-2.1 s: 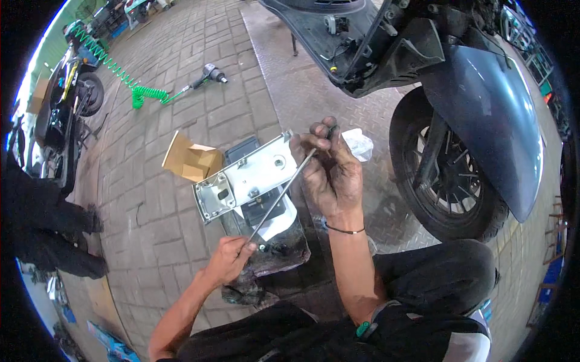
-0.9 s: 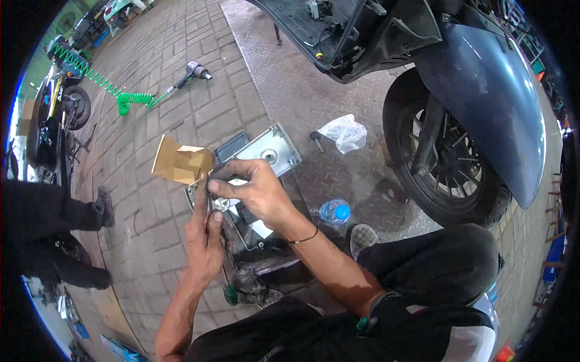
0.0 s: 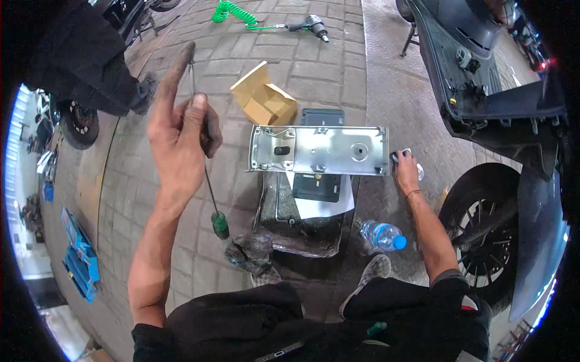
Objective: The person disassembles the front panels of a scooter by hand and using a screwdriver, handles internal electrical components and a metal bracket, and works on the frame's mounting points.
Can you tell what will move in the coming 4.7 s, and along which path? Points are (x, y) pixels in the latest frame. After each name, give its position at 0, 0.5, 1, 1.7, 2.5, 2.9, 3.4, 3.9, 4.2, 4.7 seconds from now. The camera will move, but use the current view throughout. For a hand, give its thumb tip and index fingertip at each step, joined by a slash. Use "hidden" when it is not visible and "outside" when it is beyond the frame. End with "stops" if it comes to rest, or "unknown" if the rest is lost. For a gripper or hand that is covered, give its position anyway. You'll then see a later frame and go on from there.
long screwdriver with green handle: (205, 170) (190, 152) (164, 164) (178, 162) (463, 239) (450, 222) (465, 221) (498, 243) (513, 244) (518, 242)
small clear plastic bag: (413, 165) (401, 166) (302, 67) (291, 86) (283, 101) stops
small screw: (191, 59) (164, 56) (123, 72) (159, 77) (498, 151) (468, 135) (490, 126) (530, 154) (532, 146) (531, 140)
left hand: (201, 95)/(188, 54) (176, 87)/(160, 52) (146, 99)/(128, 72) (167, 107)/(155, 76) (501, 177)/(496, 146) (468, 153)/(463, 132) (491, 154)/(484, 127) (528, 189)/(526, 151) (534, 183)/(530, 143) (535, 178)/(530, 138)
right hand: (396, 162)/(398, 151) (398, 163)/(396, 151) (316, 68)/(315, 52) (271, 119)/(262, 108) (418, 298)/(422, 280) (427, 278)/(433, 260) (425, 290)/(436, 268) (442, 312)/(460, 293) (466, 322)/(481, 301) (475, 318)/(490, 297)

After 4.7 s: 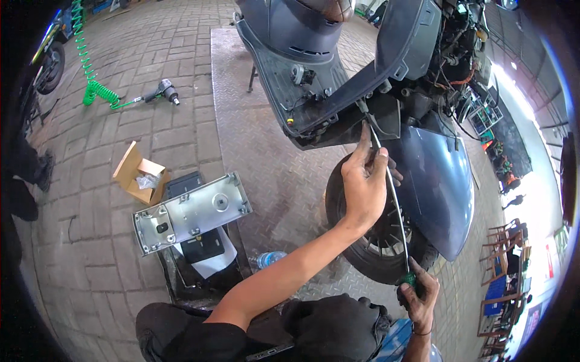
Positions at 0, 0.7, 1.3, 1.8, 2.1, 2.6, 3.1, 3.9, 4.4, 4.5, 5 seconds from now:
long screwdriver with green handle: (399, 210) (411, 212) (409, 217) (405, 218) (405, 216) (408, 213) (410, 219) (401, 222) (401, 214) (407, 215) (406, 209)
left hand: (385, 151)/(367, 119) (393, 164)/(376, 137) (399, 162)/(400, 157) (397, 156)/(403, 162) (394, 149)/(401, 155) (396, 145)/(403, 152) (393, 138)/(399, 142) (380, 133)/(384, 138) (386, 134)/(392, 144) (389, 134)/(394, 144) (389, 132)/(395, 139)
right hand: (402, 285)/(407, 261) (431, 287)/(426, 256) (430, 298)/(420, 295) (433, 297)/(413, 296) (432, 294)/(417, 293) (434, 291)/(419, 288) (431, 297)/(426, 285) (427, 296)/(409, 291) (429, 295)/(420, 284) (421, 303)/(428, 285) (440, 289)/(426, 281)

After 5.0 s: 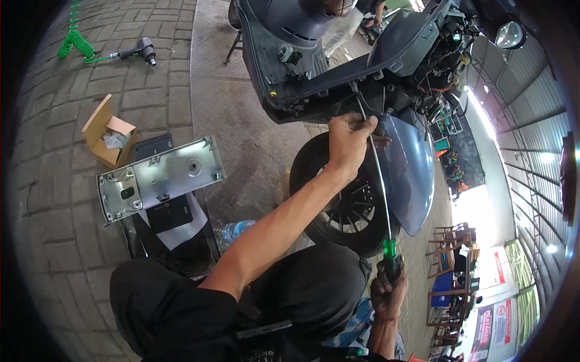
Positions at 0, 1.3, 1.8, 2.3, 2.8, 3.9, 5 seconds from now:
long screwdriver with green handle: (382, 186) (383, 189) (384, 187) (381, 189) (387, 192) (359, 229) (457, 221)
left hand: (378, 118)/(381, 125) (378, 119)/(381, 128) (378, 117)/(379, 126) (378, 116)/(381, 126) (326, 112)/(316, 102) (297, 127)/(298, 105) (311, 72)/(305, 68)
right hand: (408, 260)/(394, 253) (402, 262)/(401, 251) (407, 263)/(393, 255) (399, 264)/(378, 262) (406, 258)/(384, 256) (370, 286)/(374, 274) (442, 230)/(440, 222)

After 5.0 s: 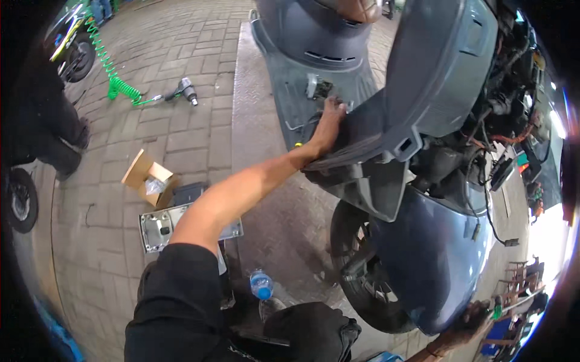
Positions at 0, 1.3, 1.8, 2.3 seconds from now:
left hand: (344, 105)/(341, 98) (311, 175)/(326, 150) (315, 171)/(327, 151) (320, 170)/(330, 150)
right hand: (486, 318)/(490, 303) (497, 317)/(501, 304) (489, 319)/(504, 310) (486, 320)/(499, 314)

